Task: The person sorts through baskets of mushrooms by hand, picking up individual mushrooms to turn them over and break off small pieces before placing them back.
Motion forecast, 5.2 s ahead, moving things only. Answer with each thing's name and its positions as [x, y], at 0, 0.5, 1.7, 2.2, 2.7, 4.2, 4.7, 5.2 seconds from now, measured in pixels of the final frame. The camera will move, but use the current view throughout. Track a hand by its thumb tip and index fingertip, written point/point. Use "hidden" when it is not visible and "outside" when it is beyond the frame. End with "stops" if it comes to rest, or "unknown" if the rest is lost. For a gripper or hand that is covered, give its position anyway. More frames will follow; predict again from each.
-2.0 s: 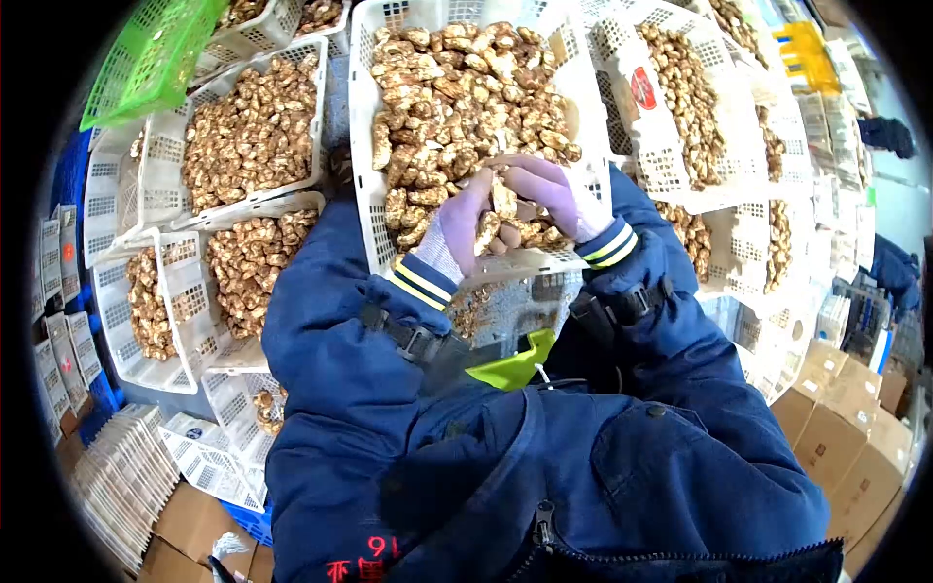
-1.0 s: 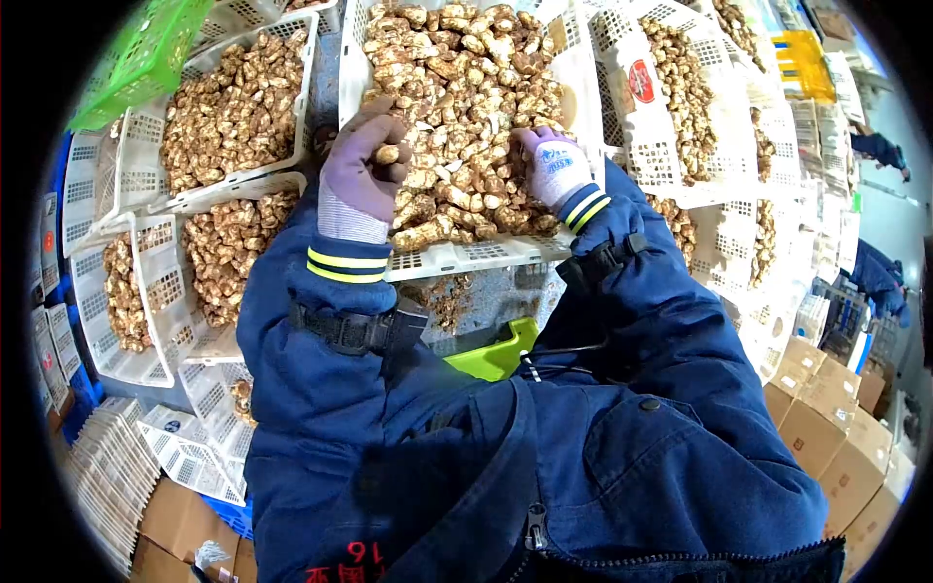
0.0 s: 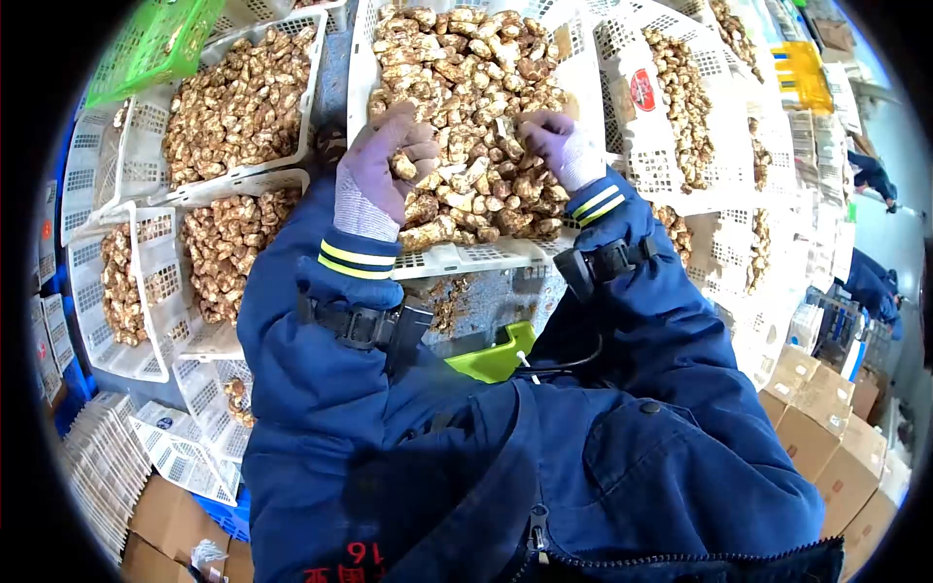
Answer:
stubby brown mushroom: [402, 166] [384, 163] [340, 148] [362, 153] hidden [316, 145] stops
small mottled mushroom: [509, 137] [397, 148] [354, 135] [371, 141] hidden [322, 128] stops
left hand: [399, 121]/[412, 111] [375, 105]/[413, 105] [315, 93]/[357, 83] [361, 109]/[375, 90] [455, 126]/[454, 131] [306, 97]/[324, 77] [317, 101]/[328, 78] [314, 103]/[321, 74]
right hand: [524, 130]/[518, 125] [456, 141]/[467, 130] [428, 182]/[435, 161] [432, 179]/[437, 164] [458, 148]/[467, 128] [500, 128]/[494, 103] [430, 109]/[417, 84] [475, 142]/[467, 130]

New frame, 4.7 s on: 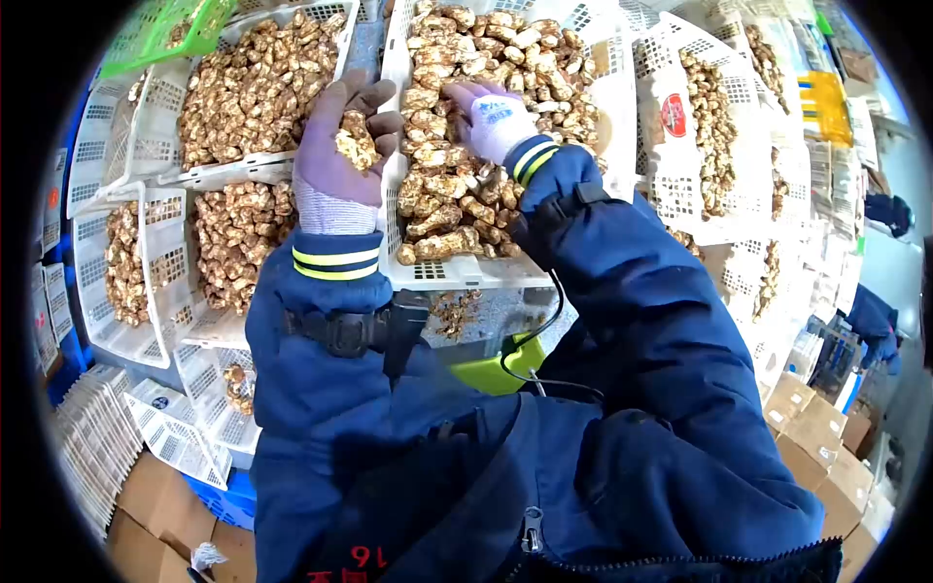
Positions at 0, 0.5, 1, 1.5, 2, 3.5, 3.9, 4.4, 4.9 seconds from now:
stubby brown mushroom: [351, 149] [345, 150] [399, 159] [428, 173] [419, 171] hidden hidden [518, 230] hidden
small mottled mushroom: [359, 131] [353, 132] [407, 144] hidden hidden hidden hidden hidden hidden
thick white-stemmed mushroom: hidden hidden hidden hidden hidden hidden hidden [556, 177] [552, 159]
left hand: [352, 102]/[365, 76] [349, 105]/[358, 72] [430, 147]/[418, 85] [442, 118]/[453, 109] [423, 104]/[438, 99] [526, 366]/[514, 353] [530, 355]/[517, 344] [519, 156]/[559, 207] [540, 198]/[548, 199]
right hand: [463, 116]/[453, 89] [508, 156]/[501, 142] [486, 183]/[486, 158] [524, 156]/[509, 140] [485, 209]/[479, 194] [452, 198]/[461, 181] [458, 194]/[455, 176] [591, 174]/[580, 156] [567, 162]/[542, 133]

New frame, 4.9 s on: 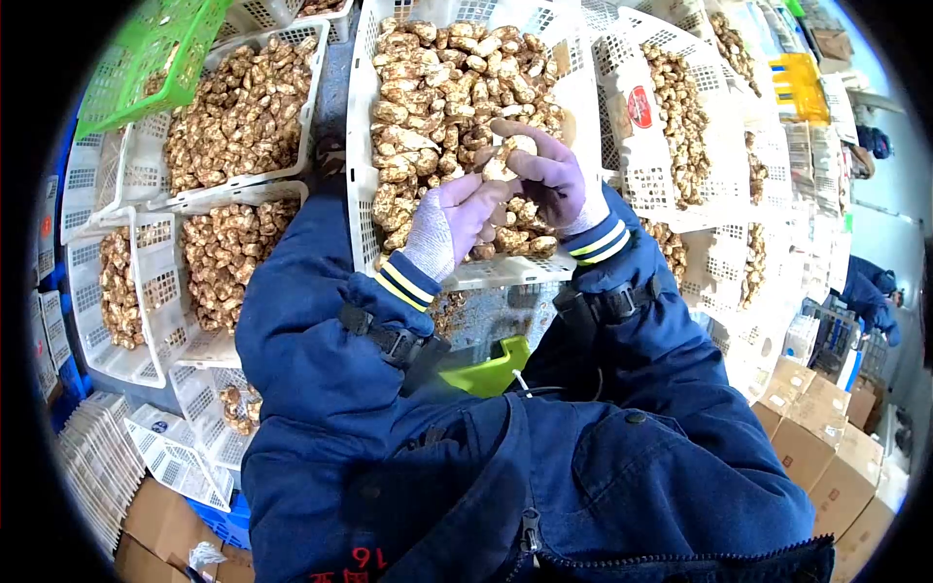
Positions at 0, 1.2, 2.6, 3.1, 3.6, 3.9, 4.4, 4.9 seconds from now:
stubby brown mushroom: hidden hidden hidden hidden [462, 225] [463, 227] [475, 241] [456, 215]
thick white-stemmed mushroom: [507, 156] [445, 157] [481, 193] [494, 180] [497, 166] [501, 161] [508, 197] [464, 182]
left hand: [499, 195]/[509, 196] [528, 310]/[510, 303] [470, 165]/[479, 155] [447, 143]/[484, 164] [487, 166]/[498, 165] [491, 160]/[500, 162] [497, 183]/[529, 183] [429, 143]/[480, 166]
right hand: [520, 157]/[498, 133] [481, 164]/[458, 151] [520, 172]/[499, 173] [522, 192]/[505, 152] [542, 164]/[539, 130] [526, 172]/[512, 141] [557, 143]/[542, 130] [460, 121]/[464, 102]

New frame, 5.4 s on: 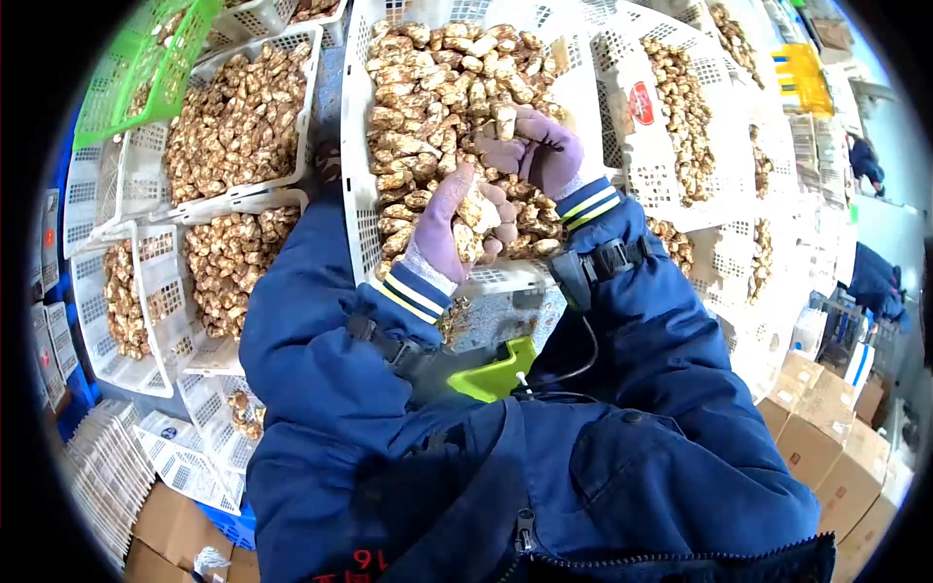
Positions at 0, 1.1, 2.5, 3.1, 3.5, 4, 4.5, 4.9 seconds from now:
stubby brown mushroom: [466, 239] [463, 231] [468, 234] [474, 235] [463, 243] [448, 305] [435, 361] [434, 353]
long brown-capped mushroom: hidden hidden hidden [533, 124] [482, 188] [493, 275] [570, 340] [573, 330]
left hand: [460, 167]/[498, 199] [456, 170]/[491, 179] [460, 171]/[504, 179] [465, 168]/[507, 178] [460, 184]/[497, 171] [486, 300]/[479, 259] [409, 322]/[455, 291] [415, 315]/[456, 290]
right hand: [528, 116]/[501, 107] [516, 111]/[512, 107] [517, 107]/[522, 92] [545, 135]/[529, 115] [532, 217]/[506, 191] [502, 295]/[503, 292] [573, 363]/[557, 345] [563, 363]/[560, 353]

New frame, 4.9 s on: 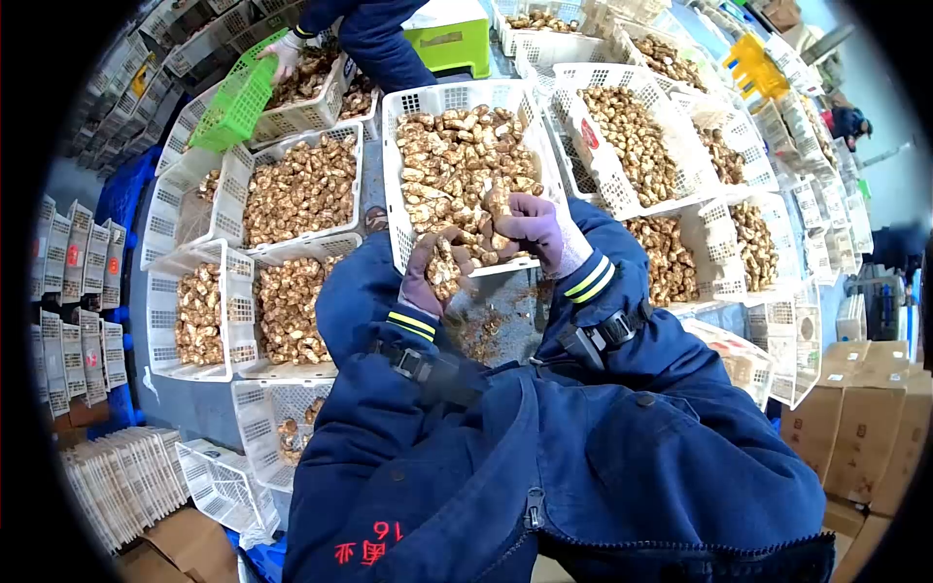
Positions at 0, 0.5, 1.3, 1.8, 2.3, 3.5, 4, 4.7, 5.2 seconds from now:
stubby brown mushroom: [440, 274] [446, 274] [448, 272] [440, 265] [286, 19] hidden hidden hidden hidden
long brown-capped mushroom: [499, 204] [494, 222] [503, 223] [511, 246] [509, 240] [479, 235] [449, 215] [455, 213] [459, 223]
left hand: [425, 238]/[452, 234] [433, 238]/[456, 233] [434, 237]/[460, 236] [416, 232]/[452, 235] [279, 60]/[305, 80] [477, 227]/[479, 221] [466, 221]/[465, 209] [474, 210]/[473, 199] [477, 219]/[474, 216]
right hand: [500, 226]/[500, 226] [496, 234]/[506, 232] [508, 238]/[502, 219] [520, 249]/[510, 241] [518, 241]/[509, 235] [499, 243]/[494, 231] [491, 188]/[499, 178] [499, 211]/[493, 220] [487, 236]/[490, 229]

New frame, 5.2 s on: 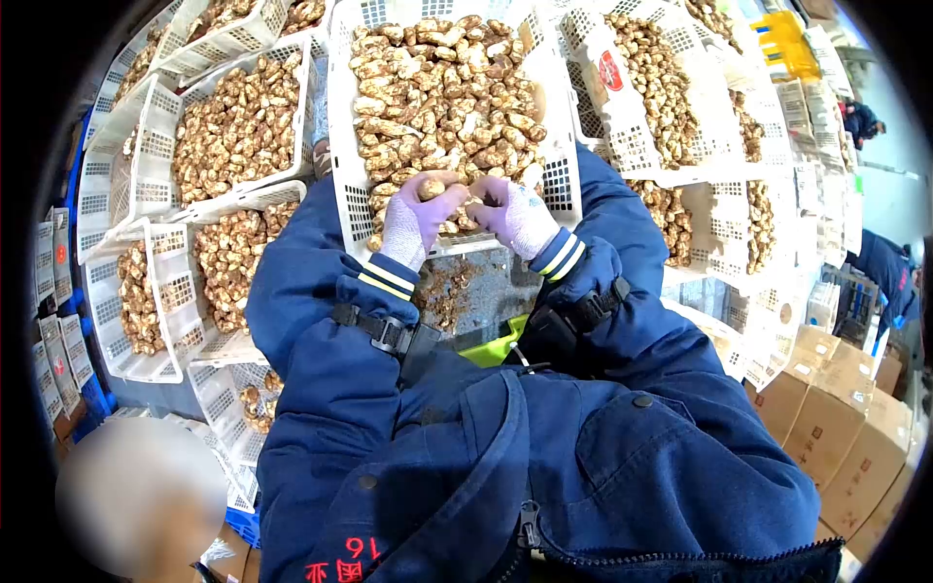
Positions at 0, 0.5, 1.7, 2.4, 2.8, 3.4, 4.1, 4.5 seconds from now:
long brown-capped mushroom: [432, 189] [435, 216] [440, 220] [446, 228] [432, 210] [440, 215] [440, 220] [376, 183]
tan round-capped mushroom: [471, 198] [478, 171] [434, 178] [428, 182] [445, 177] [421, 178] [426, 182] [396, 168]
small pale-stemmed mushroom: hidden hidden [509, 152] [475, 175] [507, 161] [475, 181] [473, 182] [540, 116]
left hand: [458, 187]/[453, 178] [437, 174]/[453, 157] [449, 187]/[452, 159] [461, 195]/[452, 155] [439, 177]/[447, 151] [443, 178]/[436, 163] [448, 184]/[447, 164] [350, 149]/[389, 124]
right hand: [470, 209]/[475, 194] [489, 187]/[479, 182] [530, 160]/[503, 138] [490, 176]/[476, 156] [531, 162]/[500, 133] [478, 189]/[468, 167] [478, 191]/[467, 164] [555, 104]/[539, 112]

